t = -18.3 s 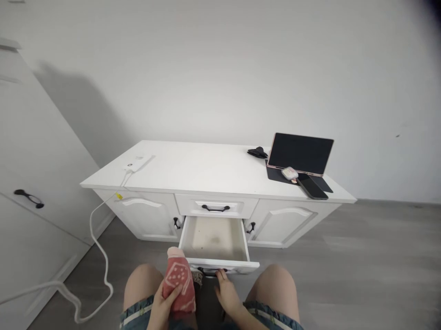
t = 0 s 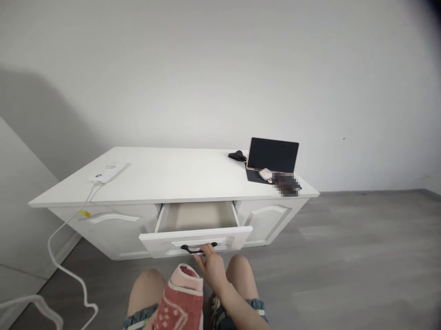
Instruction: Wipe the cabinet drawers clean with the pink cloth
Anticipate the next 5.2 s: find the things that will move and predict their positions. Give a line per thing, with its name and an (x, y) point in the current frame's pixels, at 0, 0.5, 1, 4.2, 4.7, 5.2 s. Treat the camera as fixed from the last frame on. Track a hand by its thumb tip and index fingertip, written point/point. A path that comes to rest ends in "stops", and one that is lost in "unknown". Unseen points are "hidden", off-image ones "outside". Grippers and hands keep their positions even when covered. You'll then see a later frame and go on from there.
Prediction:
pink patterned cloth: hidden (169, 239) (219, 219) hidden (170, 258) (99, 263)
white drawer with black handle: (197, 240) (202, 255) (198, 268) (199, 268) (200, 270) (199, 255)
right hand: (197, 254)/(199, 253) (197, 275)/(198, 272) (198, 291)/(199, 288) (199, 290)/(199, 288) (198, 291)/(198, 289) (199, 272)/(199, 269)

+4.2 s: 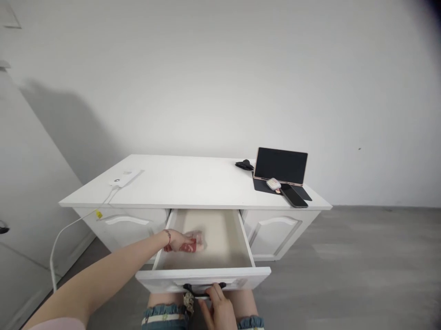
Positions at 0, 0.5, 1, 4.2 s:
pink patterned cloth: hidden (176, 263) (113, 260) (211, 253)
white drawer with black handle: (204, 277) (205, 279) (204, 263) (205, 248)
right hand: (203, 300)/(203, 298) (202, 300)/(203, 299) (204, 280)/(204, 277) (212, 326)/(206, 302)

